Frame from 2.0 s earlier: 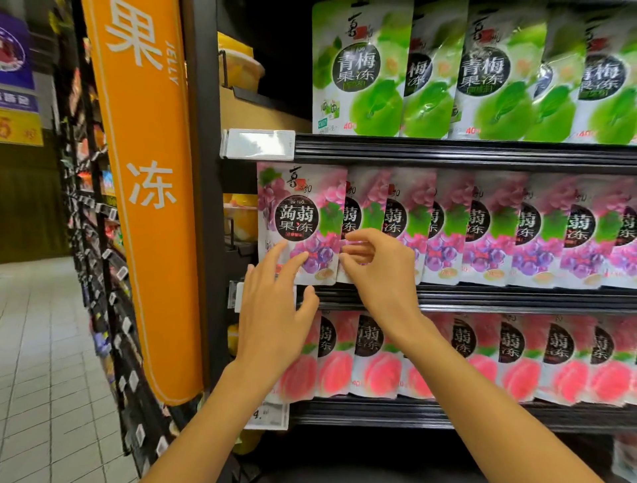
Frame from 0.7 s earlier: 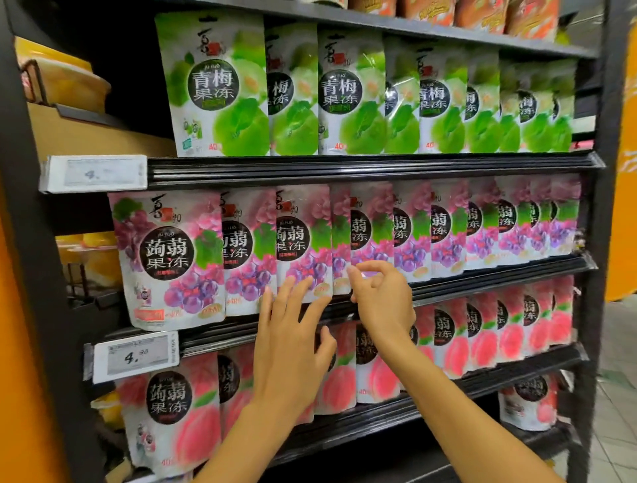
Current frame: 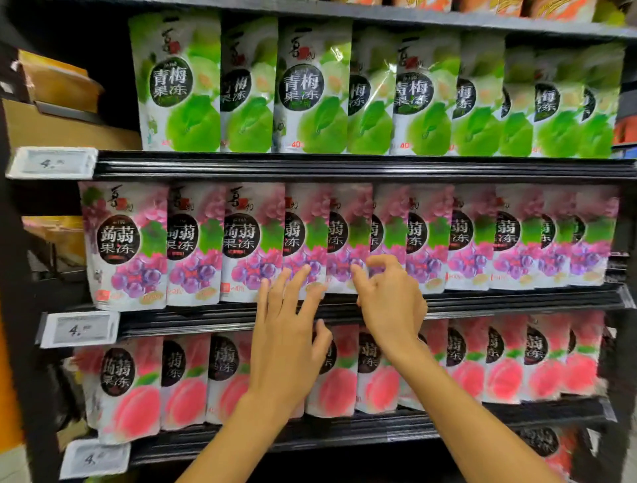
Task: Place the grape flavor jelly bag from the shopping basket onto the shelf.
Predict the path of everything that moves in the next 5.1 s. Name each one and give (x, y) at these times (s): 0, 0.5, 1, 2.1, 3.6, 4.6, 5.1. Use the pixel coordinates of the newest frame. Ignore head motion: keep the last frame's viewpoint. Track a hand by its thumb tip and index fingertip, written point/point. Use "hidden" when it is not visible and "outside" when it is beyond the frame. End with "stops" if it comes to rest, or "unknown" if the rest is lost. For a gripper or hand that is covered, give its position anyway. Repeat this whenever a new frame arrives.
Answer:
left hand: (317, 324)/(321, 291) (346, 315)/(347, 281) (371, 314)/(375, 278) (456, 299)/(461, 271) (549, 302)/(548, 274) outside outside
right hand: (357, 259)/(364, 260) (381, 270)/(378, 288) (402, 267)/(399, 275) (494, 249)/(498, 249) (590, 252)/(594, 268) outside outside

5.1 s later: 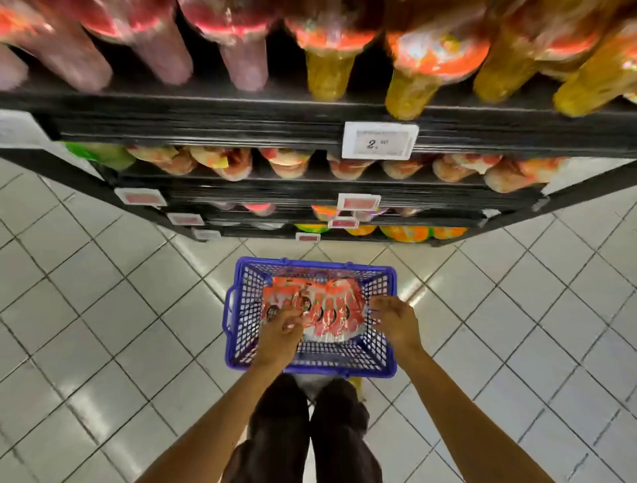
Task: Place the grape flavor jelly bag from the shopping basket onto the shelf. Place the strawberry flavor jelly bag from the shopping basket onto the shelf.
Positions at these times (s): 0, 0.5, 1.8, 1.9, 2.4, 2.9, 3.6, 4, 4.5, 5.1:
strawberry jelly bag: (343, 307) (341, 307) (376, 297) (399, 291) outside hidden hidden hidden hidden hidden
strawberry jelly bag: (280, 304) (281, 311) (308, 304) (310, 293) (363, 218) hidden outside outside outside outside
left hand: (298, 326)/(301, 319) (281, 319)/(272, 321) (314, 322)/(304, 305) (315, 310)/(306, 288) (367, 307)/(329, 219) unknown
right hand: (373, 302)/(368, 309) (354, 311)/(356, 311) (383, 308)/(376, 305) (409, 305)/(399, 303) outside/(631, 309) unknown

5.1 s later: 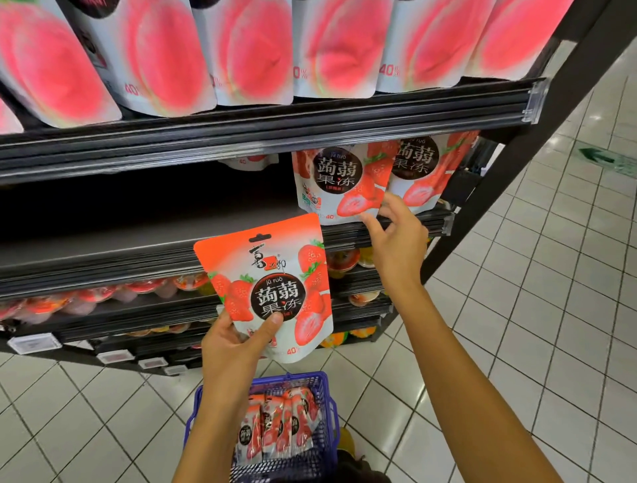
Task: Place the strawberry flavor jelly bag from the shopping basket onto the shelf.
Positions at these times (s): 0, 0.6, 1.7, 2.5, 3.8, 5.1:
strawberry jelly bag: (273, 291) (290, 259) (264, 192) (284, 187) (272, 184) (272, 184)
left hand: (278, 320)/(267, 300) (287, 281)/(280, 261) (289, 266)/(271, 226) (309, 268)/(289, 220) (276, 293)/(280, 270) (244, 441)/(238, 441)
right hand: (364, 210)/(371, 194) (350, 245)/(347, 234) (314, 235)/(313, 214) (329, 221)/(328, 221) (313, 254)/(302, 260) (279, 423)/(279, 428)

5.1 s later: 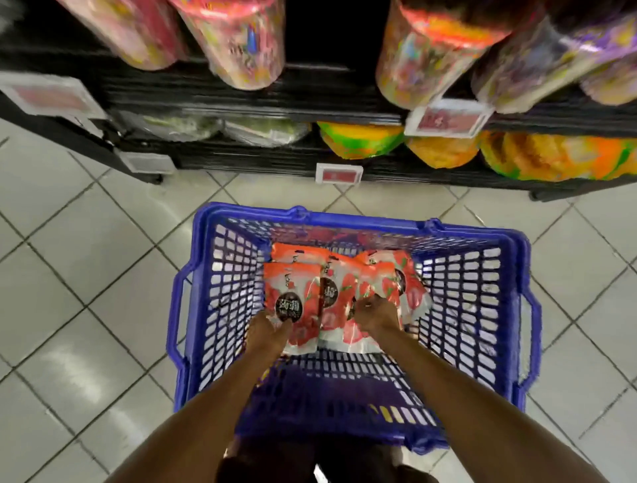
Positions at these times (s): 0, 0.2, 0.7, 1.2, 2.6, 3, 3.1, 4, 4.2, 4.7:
strawberry jelly bag: (373, 299) (373, 299) (370, 282) outside hidden hidden hidden hidden hidden hidden
strawberry jelly bag: (292, 306) (293, 306) (331, 323) (477, 364) hidden hidden hidden hidden hidden hidden
left hand: (289, 322)/(275, 317) (297, 317)/(280, 314) (321, 320)/(304, 314) (344, 280)/(343, 279) unknown
right hand: (356, 304)/(353, 311) (334, 302)/(338, 312) (367, 320)/(361, 305) outside/(576, 282) unknown

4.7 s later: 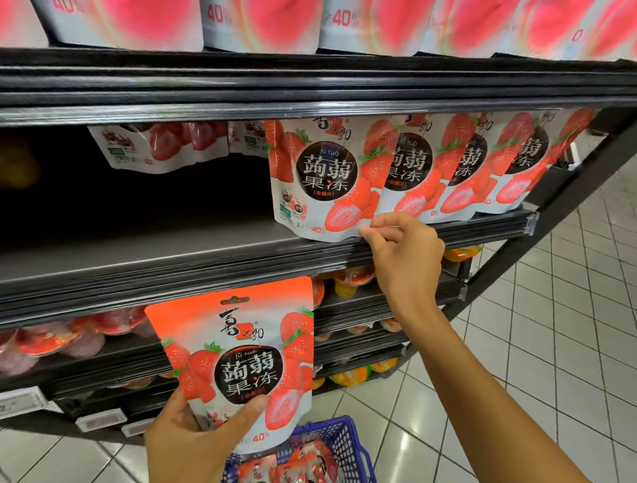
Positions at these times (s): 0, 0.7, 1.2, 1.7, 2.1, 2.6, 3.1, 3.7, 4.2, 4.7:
strawberry jelly bag: (328, 176) (348, 175) stops
strawberry jelly bag: (245, 368) (254, 342) (267, 250) (266, 180) (269, 183) (267, 180) (262, 178) stops
strawberry jelly bag: (254, 477) (254, 477) (254, 477) (254, 477) (254, 477) (254, 477) (254, 477) (254, 477) outside outside
left hand: (267, 415)/(231, 365) (273, 391)/(244, 339) (268, 284)/(234, 248) (280, 281)/(268, 236) (282, 289)/(265, 240) (284, 288)/(263, 240) (283, 293)/(271, 248) outside/(254, 478) outside outside
right hand: (361, 224)/(369, 223) (378, 224)/(385, 220) (302, 289)/(310, 242) (288, 214)/(298, 180) (316, 240)/(319, 230) (310, 236)/(324, 228) (317, 245)/(327, 233) (319, 479)/(307, 480) outside outside

